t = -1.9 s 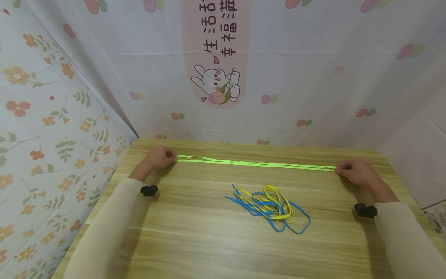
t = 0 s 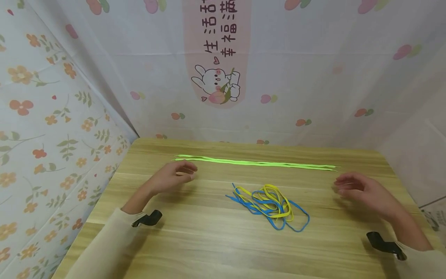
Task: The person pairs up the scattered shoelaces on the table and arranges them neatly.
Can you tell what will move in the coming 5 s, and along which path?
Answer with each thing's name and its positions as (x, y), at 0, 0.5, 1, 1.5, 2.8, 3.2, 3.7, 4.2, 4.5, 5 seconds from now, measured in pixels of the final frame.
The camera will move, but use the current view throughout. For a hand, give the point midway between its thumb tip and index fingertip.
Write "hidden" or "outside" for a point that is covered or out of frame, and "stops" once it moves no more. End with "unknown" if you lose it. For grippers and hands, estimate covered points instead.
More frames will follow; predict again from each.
yellow shoelace: (279, 201) (279, 201) (279, 201) (281, 201) (280, 194) (281, 187) (284, 197) stops
left hand: (196, 173) (217, 183) (241, 193) (247, 197) (244, 195) (235, 186) (230, 190) (245, 214) (248, 218) (243, 210)
right hand: (343, 186) (321, 194) (295, 207) (288, 210) (296, 199) (306, 192) (306, 192) (304, 192) (304, 193) (307, 193)

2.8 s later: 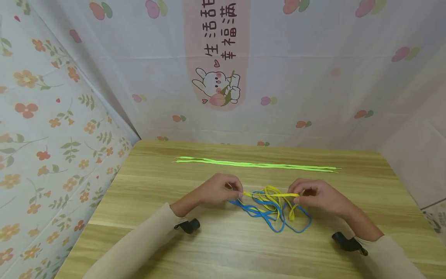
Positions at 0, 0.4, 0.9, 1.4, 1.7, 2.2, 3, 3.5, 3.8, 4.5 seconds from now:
yellow shoelace: (280, 195) (282, 188) (284, 198) (284, 198) (285, 198) (285, 198) (278, 184) (272, 180) (267, 178) (261, 177)
left hand: (244, 196) (235, 187) (231, 191) (246, 216) (248, 219) (243, 211) (204, 181) (188, 176) (184, 174) (177, 172)
right hand: (297, 201) (306, 193) (306, 193) (304, 193) (304, 194) (307, 194) (315, 191) (324, 189) (331, 187) (348, 187)

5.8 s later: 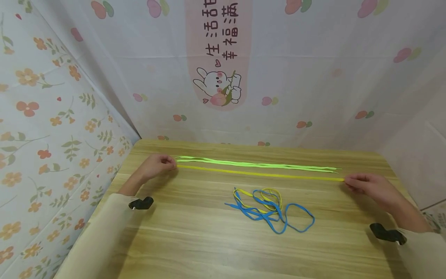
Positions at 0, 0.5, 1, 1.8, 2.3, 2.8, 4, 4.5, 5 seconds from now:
yellow shoelace: (267, 202) (267, 202) (267, 202) (267, 202) (267, 202) (267, 202) (267, 202) (264, 201) (249, 187)
left hand: (177, 166) (181, 167) (181, 164) (181, 164) (180, 164) (173, 168) (237, 191) (233, 192) (218, 185)
right hand: (348, 182) (346, 181) (342, 177) (342, 177) (343, 178) (350, 180) (282, 191) (282, 192) (295, 193)

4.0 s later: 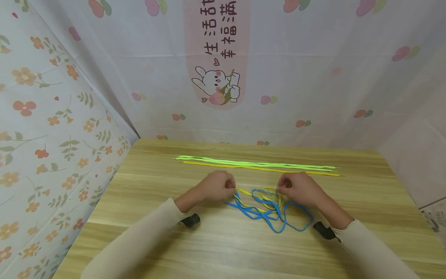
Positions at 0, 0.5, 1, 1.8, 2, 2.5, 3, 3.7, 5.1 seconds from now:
yellow shoelace: (266, 201) (263, 200) (248, 186) (246, 184) (255, 185) (261, 185) (262, 185) (261, 183) (260, 177)
left hand: (236, 190) (232, 192) (217, 184) (202, 181) (198, 180) (186, 179) (178, 178) (175, 176) (177, 167)
right hand: (281, 190) (282, 191) (294, 192) (326, 194) (332, 194) (343, 194) (350, 193) (355, 191) (351, 181)

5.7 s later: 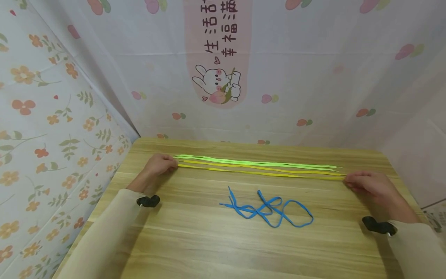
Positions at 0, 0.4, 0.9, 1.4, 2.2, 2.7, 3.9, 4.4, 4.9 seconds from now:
blue shoelace: (282, 215) (282, 215) (282, 215) (282, 215) (282, 215) (282, 215) (281, 216) (273, 219) (268, 208)
left hand: (179, 165) (179, 166) (178, 166) (179, 166) (171, 168) (183, 178) (239, 205) (239, 209) (234, 200)
right hand: (348, 179) (348, 179) (348, 179) (347, 178) (355, 182) (346, 188) (283, 219) (282, 224) (290, 219)

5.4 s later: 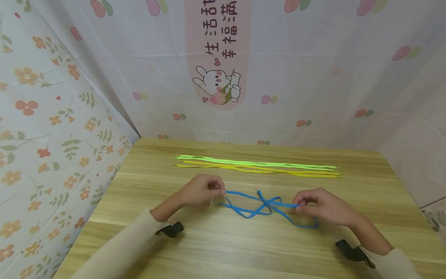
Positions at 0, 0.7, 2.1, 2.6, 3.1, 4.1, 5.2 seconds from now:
blue shoelace: (272, 203) (272, 195) (265, 191) (264, 186) (264, 185) (262, 178) (260, 175)
left hand: (226, 194) (208, 186) (188, 184) (183, 180) (180, 178) (181, 172) (182, 171)
right hand: (299, 211) (324, 198) (347, 197) (352, 193) (355, 191) (348, 185) (345, 180)

